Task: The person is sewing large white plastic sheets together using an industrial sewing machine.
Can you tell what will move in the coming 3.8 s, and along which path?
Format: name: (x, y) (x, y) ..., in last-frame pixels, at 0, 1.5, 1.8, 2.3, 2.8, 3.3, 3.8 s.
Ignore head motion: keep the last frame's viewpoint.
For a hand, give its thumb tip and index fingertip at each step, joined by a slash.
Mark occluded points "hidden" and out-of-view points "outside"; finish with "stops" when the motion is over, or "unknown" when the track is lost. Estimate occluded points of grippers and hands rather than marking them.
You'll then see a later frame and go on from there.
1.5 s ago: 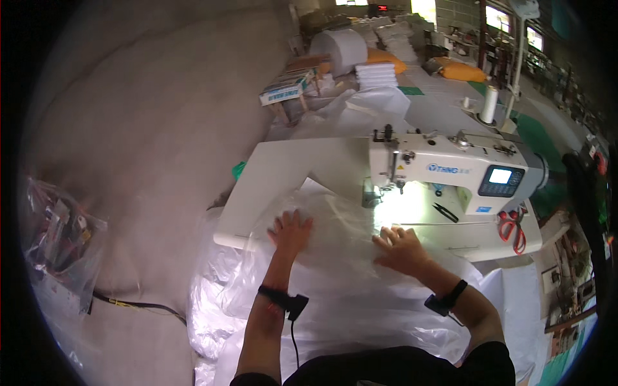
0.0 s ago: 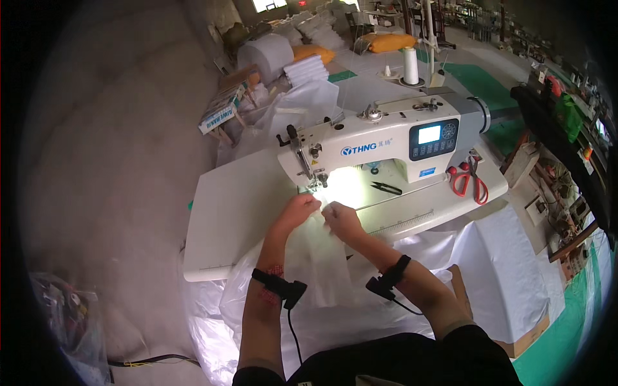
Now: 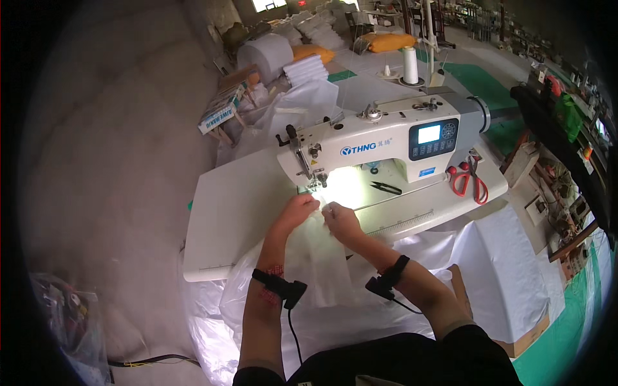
large translucent white plastic bag: (314, 280) (307, 272) (313, 272) (287, 279) (291, 283) (289, 287) (299, 286)
left hand: (320, 204)/(316, 208) (317, 208)/(315, 203) (313, 209)/(312, 204) (338, 274)/(332, 269) (340, 282)/(340, 285) (351, 281)/(354, 281) (349, 295)/(348, 299)
right hand: (321, 216)/(324, 206) (319, 219)/(318, 218) (321, 216)/(321, 214) (350, 260)/(345, 261) (356, 271)/(349, 267) (358, 271)/(351, 270) (364, 274)/(361, 273)

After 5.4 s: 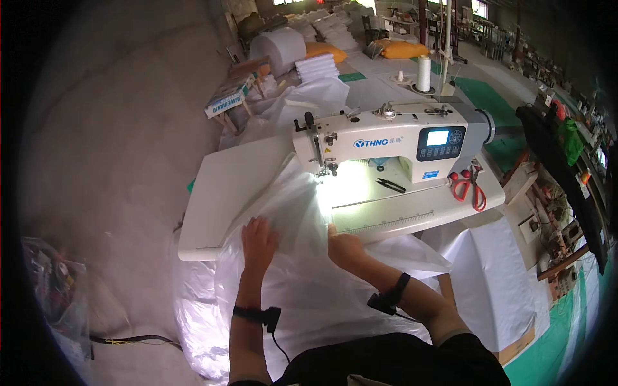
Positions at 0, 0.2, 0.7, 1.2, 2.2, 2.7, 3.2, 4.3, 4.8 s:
large translucent white plastic bag: (295, 265) (295, 261) (292, 264) (237, 263) (259, 239) (261, 239) (264, 254) (241, 258) (246, 259)
left hand: (278, 234)/(270, 224) (278, 284)/(266, 284) (274, 347)/(265, 338) (96, 259)/(91, 251) (231, 238)/(224, 225) (233, 220)/(223, 207) (228, 302)/(204, 299) (221, 279)/(210, 271) (302, 269)/(299, 266)
right hand: (337, 242)/(336, 224) (343, 237)/(340, 219) (349, 231)/(344, 216) (333, 244)/(334, 224) (327, 214)/(329, 209) (334, 241)/(340, 239) (369, 276)/(359, 274) (337, 304)/(332, 302) (339, 286)/(331, 283)

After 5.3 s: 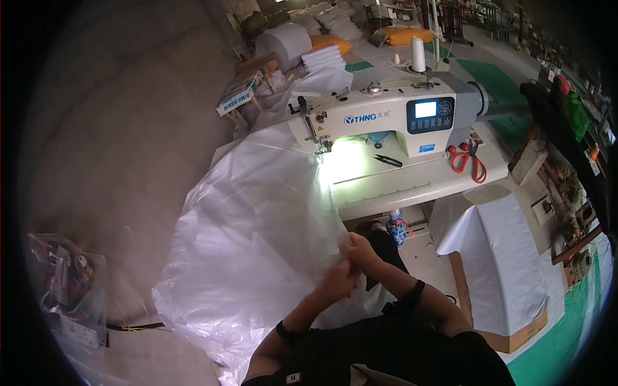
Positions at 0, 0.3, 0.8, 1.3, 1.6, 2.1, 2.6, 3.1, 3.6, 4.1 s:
large translucent white plastic bag: (256, 241) (251, 233) (260, 214) (257, 203) (253, 199) (266, 216) (266, 229) (274, 242) (260, 229) (254, 215)
left hand: (355, 271)/(352, 268) (307, 253)/(303, 248) (252, 226)/(243, 215) (250, 202)/(243, 193) (256, 199)/(251, 190) (326, 265)/(319, 260) (339, 287)/(333, 285) (390, 307)/(387, 296) (235, 306)/(231, 294) (202, 284)/(198, 272)
right hand: (342, 245)/(339, 238) (344, 253)/(346, 227) (336, 214)/(338, 196) (331, 190)/(334, 188) (336, 201)/(342, 199) (380, 261)/(385, 263) (381, 278)/(374, 272) (383, 274)/(371, 271) (383, 297)/(376, 282) (355, 286)/(348, 269)

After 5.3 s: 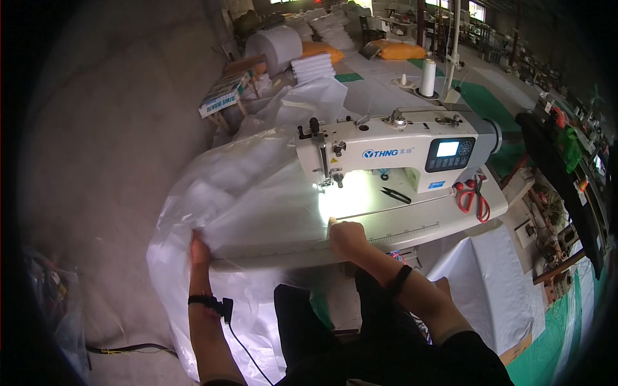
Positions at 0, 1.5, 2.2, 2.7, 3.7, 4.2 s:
large translucent white plastic bag: (237, 207) (243, 216) (240, 213) (239, 211) (233, 213) (225, 211)
left hand: (204, 239)/(200, 230) (326, 218)/(321, 216) (328, 239)/(327, 231) (328, 219)/(325, 218) (330, 228)/(333, 219) (302, 235)/(298, 219)
right hand: (333, 232)/(336, 227) (336, 220)/(334, 223) (332, 218)/(335, 223) (335, 218)/(336, 225) (337, 229)/(340, 226) (337, 233)/(338, 232)

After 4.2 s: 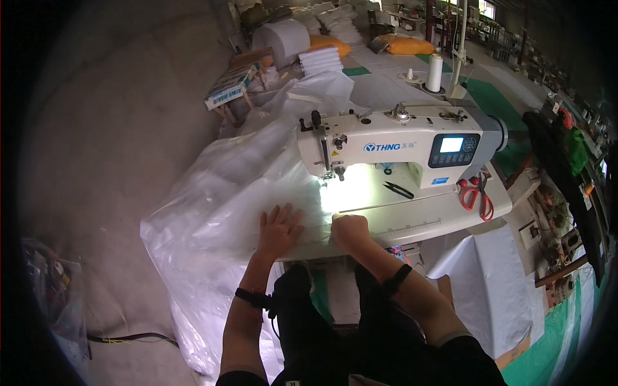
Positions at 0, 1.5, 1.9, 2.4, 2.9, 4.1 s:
large translucent white plastic bag: (227, 203) (217, 212) (231, 238) (249, 223) (226, 262) (249, 271)
left hand: (303, 228)/(300, 212) (271, 241)/(270, 241) (313, 255)/(297, 234) (195, 258)/(196, 260) (157, 332)/(148, 329) (249, 235)/(237, 225)
right hand: (339, 226)/(340, 226) outside outside (310, 294)/(306, 285) (301, 327)/(289, 326) (319, 297)/(315, 301)

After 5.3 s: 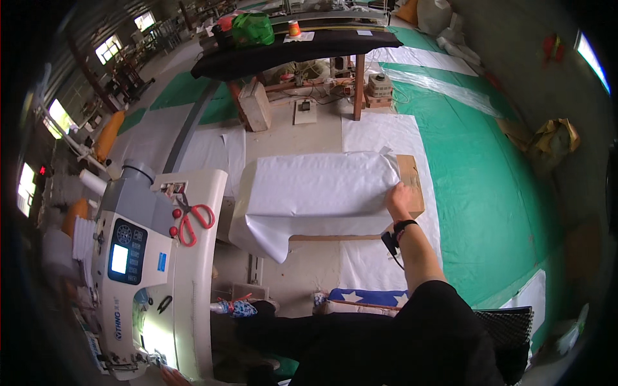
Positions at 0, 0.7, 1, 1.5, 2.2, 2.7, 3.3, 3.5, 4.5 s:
white woven plastic sheet: (314, 193) (287, 200) (253, 223) (237, 290) (241, 279) (175, 368) outside outside outside
white woven plastic sheet: hidden hidden hidden (257, 275) (260, 276) (243, 234) (340, 194) (321, 185) (325, 190)
left hand: (175, 372)/(163, 368) (197, 361)/(191, 351) outside (212, 334)/(182, 332) (226, 327)/(224, 334) outside unknown
right hand: (394, 189)/(397, 189) (322, 204)/(321, 203) (266, 238)/(264, 240) (216, 332)/(220, 334) (238, 335)/(229, 330) (305, 172)/(293, 175) (294, 158)/(289, 150) (307, 110)/(305, 102) (288, 295)/(276, 291)

